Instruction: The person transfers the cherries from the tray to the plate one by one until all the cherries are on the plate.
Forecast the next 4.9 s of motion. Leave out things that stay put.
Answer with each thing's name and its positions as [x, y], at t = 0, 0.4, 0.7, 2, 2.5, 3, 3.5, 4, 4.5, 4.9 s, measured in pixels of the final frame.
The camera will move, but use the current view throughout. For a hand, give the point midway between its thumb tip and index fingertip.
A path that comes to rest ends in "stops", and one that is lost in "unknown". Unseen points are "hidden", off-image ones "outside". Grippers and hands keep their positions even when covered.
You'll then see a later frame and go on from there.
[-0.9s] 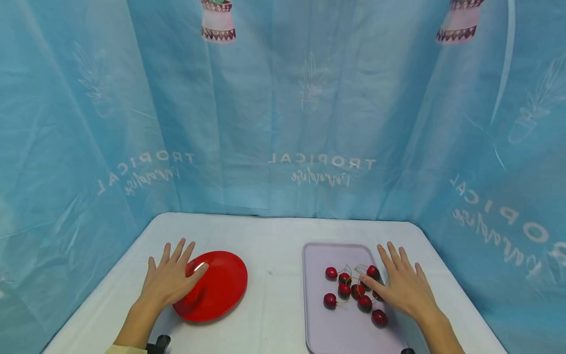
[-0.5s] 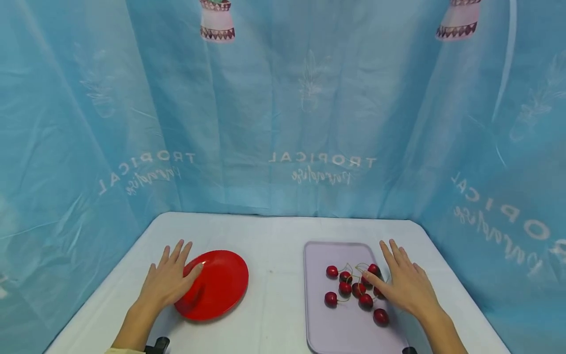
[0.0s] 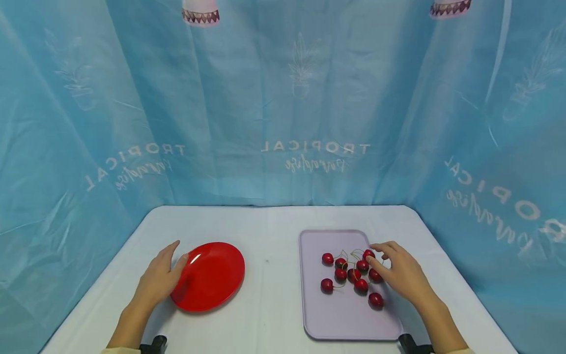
pair of stem-joined cherries: [348, 274] [348, 274] [348, 274] [348, 274] [346, 276] [342, 276] [334, 272] [327, 268] [319, 264] [313, 264]
left hand: [183, 250] [175, 253] [173, 257] [178, 271] stops
right hand: [370, 254] [363, 258] [360, 260] [355, 264] [352, 267] [346, 265] [337, 260] [330, 256] [324, 252] [317, 252]

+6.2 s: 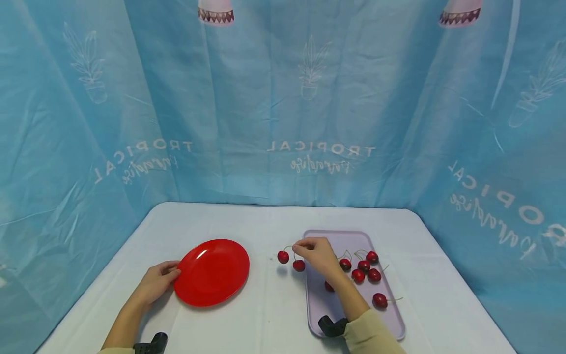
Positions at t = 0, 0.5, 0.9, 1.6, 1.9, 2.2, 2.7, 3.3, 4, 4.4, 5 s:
pair of stem-joined cherries: [291, 261] [282, 262] [276, 261] [263, 263] [258, 262] [256, 262] [248, 263] [236, 264] [222, 269] [214, 273] [210, 287]
right hand: [294, 248] [286, 249] [279, 250] [266, 250] [262, 250] [259, 250] [251, 249] [239, 251] [223, 256] [215, 261] [213, 269]

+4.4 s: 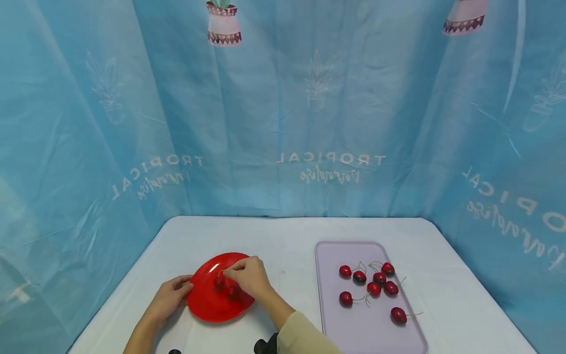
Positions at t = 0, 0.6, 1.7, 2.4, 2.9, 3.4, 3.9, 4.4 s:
pair of stem-joined cherries: [225, 285] [221, 300] [225, 294] stops
right hand: [226, 273] [224, 281] [237, 275] [250, 272] [261, 270] [269, 266] [278, 266] [287, 266]

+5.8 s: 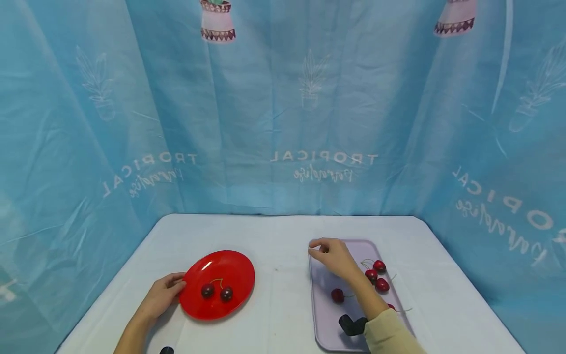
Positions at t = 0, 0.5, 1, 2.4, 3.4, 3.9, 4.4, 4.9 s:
pair of stem-joined cherries: [344, 272] [344, 272] [344, 272] [344, 272] [344, 272] [339, 270] [337, 267] [333, 264]
right hand: [310, 250] [321, 249] [331, 245] [349, 255] [353, 263] [354, 264] [350, 260] [344, 257]

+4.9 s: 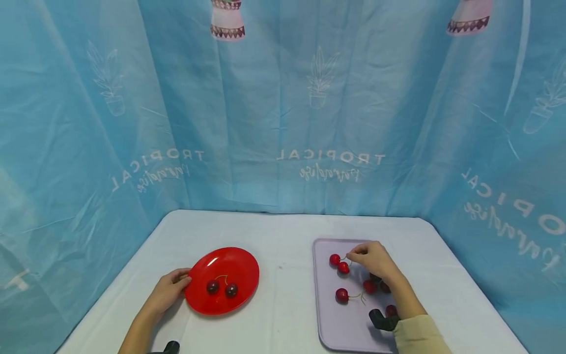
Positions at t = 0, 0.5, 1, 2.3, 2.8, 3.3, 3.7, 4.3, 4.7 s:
pair of stem-joined cherries: [339, 264] [337, 261] [328, 260] [300, 258] [289, 257] [278, 262] [271, 263] [261, 266] [255, 267]
right hand: [349, 257] [346, 254] [338, 253] [309, 250] [298, 251] [287, 255] [280, 256] [270, 257] [264, 258]

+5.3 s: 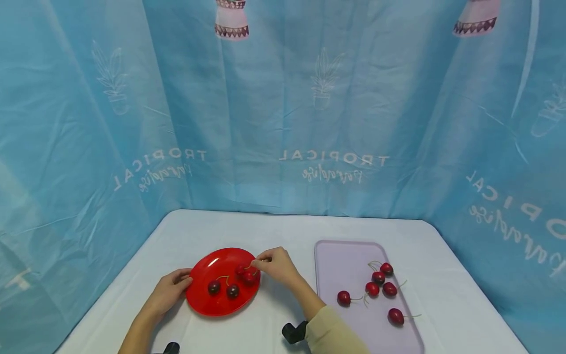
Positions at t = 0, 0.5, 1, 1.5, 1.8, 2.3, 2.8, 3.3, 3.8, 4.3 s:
pair of stem-joined cherries: [245, 272] [238, 273] [231, 277] [223, 281] stops
right hand: [255, 264] [248, 265] [243, 269] [239, 274] [242, 272] [248, 269] [256, 271] [269, 268] [283, 267] [298, 266]

